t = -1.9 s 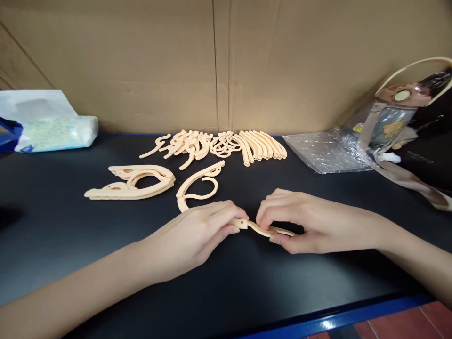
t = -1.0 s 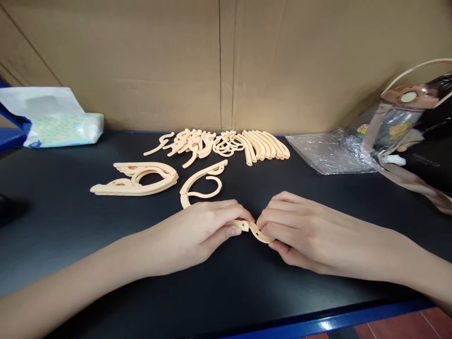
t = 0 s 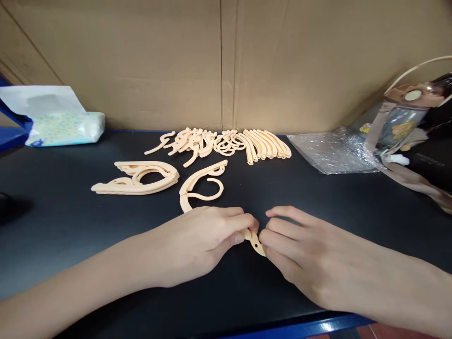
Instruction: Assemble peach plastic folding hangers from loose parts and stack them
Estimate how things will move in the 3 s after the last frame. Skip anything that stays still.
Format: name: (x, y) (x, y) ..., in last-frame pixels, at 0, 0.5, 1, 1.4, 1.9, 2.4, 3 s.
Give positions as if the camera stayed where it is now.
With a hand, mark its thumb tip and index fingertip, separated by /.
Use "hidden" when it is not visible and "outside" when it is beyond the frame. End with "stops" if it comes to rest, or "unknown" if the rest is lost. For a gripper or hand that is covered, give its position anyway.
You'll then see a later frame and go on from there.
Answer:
peach folding hanger: (196, 202) (196, 187) (211, 220) (217, 221) (224, 210) (248, 213) (245, 231)
left hand: (247, 231)/(247, 247) (241, 221)/(247, 217) (221, 198)/(218, 176) (228, 204)/(220, 186) (193, 192)/(216, 185) (222, 209)/(237, 202) (235, 257)/(246, 192)
right hand: (277, 254)/(272, 254) (272, 244)/(271, 253) (271, 225)/(267, 235) (261, 241)/(254, 231) (268, 222)/(247, 220) (268, 200)/(258, 192) (260, 218)/(248, 207)

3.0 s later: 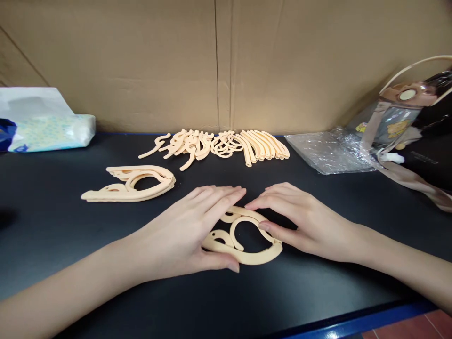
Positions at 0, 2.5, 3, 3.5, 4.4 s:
peach folding hanger: (246, 237) (135, 181) stops
left hand: (237, 265)/(246, 196) (130, 191)/(132, 161) unknown
right hand: (261, 224)/(249, 213) (253, 206)/(246, 205) (253, 208)/(247, 206) stops

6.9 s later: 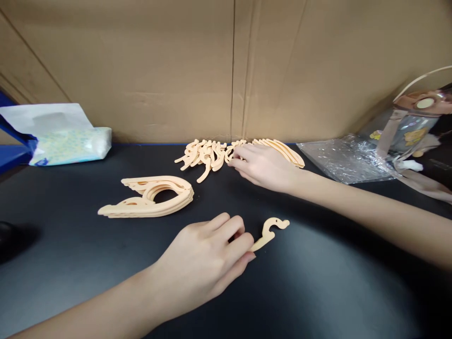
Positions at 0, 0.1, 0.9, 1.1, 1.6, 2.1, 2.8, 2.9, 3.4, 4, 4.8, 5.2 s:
peach notched hanger end piece: (267, 235) (267, 234) (267, 235) (262, 245) (266, 244) (269, 236) (270, 237) (270, 237) (267, 238) (266, 250) (267, 245) (265, 245)
peach notched hanger end piece: hidden hidden (228, 166) (245, 215) (249, 231) (257, 216) (258, 221) (257, 220) (258, 226) (258, 235) stops
peach hanger hook: hidden hidden hidden (231, 165) (231, 165) (228, 164) (225, 169) (224, 171) (254, 208) (267, 224) (266, 222) (263, 222)
left hand: (249, 251)/(242, 254) (249, 251)/(242, 254) (250, 253)/(246, 253) (252, 257)/(247, 255) (251, 245)/(241, 248) (252, 256)/(270, 242) (253, 256)/(269, 245) (252, 255)/(269, 244) (239, 245)/(268, 244) (245, 242)/(267, 227) (248, 241)/(265, 233) (246, 244)/(263, 239)
right hand: (238, 166)/(235, 168) (224, 160)/(224, 161) (231, 161)/(234, 166) (253, 211)/(259, 218) (239, 214)/(242, 220) (232, 175)/(236, 174) (236, 173)/(236, 178) (236, 175)/(236, 180) (270, 211)/(272, 217) (275, 217)/(266, 219) (277, 201)/(266, 193) (290, 143)/(289, 138)

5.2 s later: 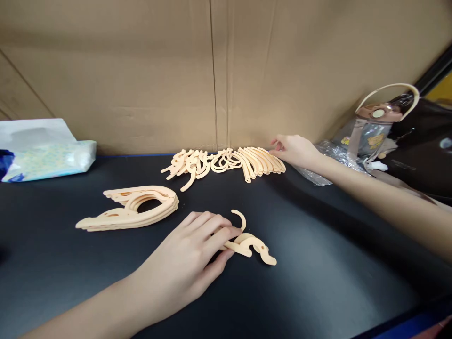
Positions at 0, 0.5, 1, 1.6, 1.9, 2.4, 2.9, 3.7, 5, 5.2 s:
peach notched hanger end piece: (244, 247) (244, 248) (244, 249) (255, 276) (257, 276) (267, 283) stops
peach notched hanger end piece: (240, 238) (238, 239) (239, 239) (249, 264) (251, 263) (250, 279) stops
peach hanger hook: (242, 224) (239, 225) (239, 225) (249, 245) (251, 245) (237, 253) (238, 239) (245, 225) (267, 184) (270, 187)
peach curved hanger arm: hidden hidden hidden (228, 205) (225, 212) (232, 210) (231, 210) (231, 210) (229, 217) (227, 218)
left hand: (228, 248)/(244, 241) (228, 246)/(244, 240) (228, 247)/(245, 243) (238, 276)/(255, 269) (238, 276)/(255, 269) (197, 219)/(219, 218) (215, 237)/(231, 233) (243, 278)/(265, 262) (207, 223)/(223, 217) (189, 217)/(209, 213)
right hand: (271, 151)/(270, 147) (265, 155)/(266, 147) (266, 152)/(269, 141) (239, 208)/(226, 190) (228, 214)/(222, 198) (253, 234)/(253, 238) (256, 230)/(255, 236) (254, 228)/(250, 233) (264, 193)/(255, 183) (259, 199)/(261, 193)

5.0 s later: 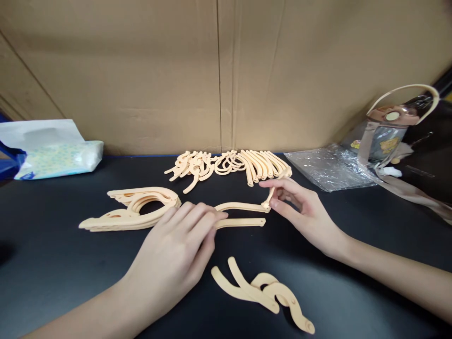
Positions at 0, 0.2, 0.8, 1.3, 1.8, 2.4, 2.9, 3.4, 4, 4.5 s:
peach hanger hook: (273, 190) (276, 193) (279, 192) (273, 195) (266, 204) (260, 216) (248, 209) (243, 213) (249, 213) (258, 210)
peach curved hanger arm: (232, 222) (230, 223) (231, 222) (247, 267) (193, 272) (209, 253) (223, 246) (228, 247) (231, 249) (234, 249)
left hand: (209, 228)/(226, 222) (191, 221)/(212, 218) (211, 227)/(213, 227) (220, 216)/(217, 209) (222, 212)/(233, 203) (230, 249)/(213, 267) (230, 248)/(224, 260) (232, 253)/(228, 261) (237, 254)/(233, 256) (238, 254)/(234, 255)
right hand: (269, 199)/(260, 187) (264, 205)/(265, 198) (271, 201)/(276, 201) (271, 196)/(260, 202) (261, 210)/(251, 214) (254, 263)/(253, 235) (251, 253)/(246, 233) (249, 244)/(242, 233) (247, 248)/(243, 244) (259, 244)/(246, 246)

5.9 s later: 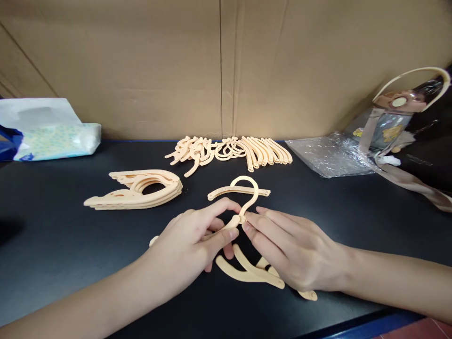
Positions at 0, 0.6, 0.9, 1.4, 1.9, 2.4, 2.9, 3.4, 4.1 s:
peach hanger hook: (253, 193) (219, 168) (216, 168) (225, 179) (235, 190) (233, 190) (230, 186) (233, 191) (232, 187)
peach curved hanger arm: (227, 227) (201, 203) (201, 201) (193, 225) (192, 236) (190, 238) (191, 237) (190, 241) (193, 237)
peach curved hanger arm: (237, 189) (240, 189) (244, 194) (248, 205) (250, 209) (250, 209) (250, 206) (251, 208) (253, 211)
left hand: (240, 226)/(243, 215) (215, 201)/(214, 192) (217, 199)/(214, 198) (223, 195)/(225, 204) (230, 211)/(234, 215) (230, 214)/(235, 214) (227, 208)/(231, 212) (229, 215)/(233, 215) (232, 220)/(229, 225)
right hand: (263, 239)/(257, 248) (254, 196)/(249, 187) (266, 187)/(260, 193) (254, 205)/(270, 209) (253, 209)/(266, 208) (253, 209)/(267, 208) (253, 207)/(267, 206) (253, 207)/(268, 206) (255, 213)/(269, 210)

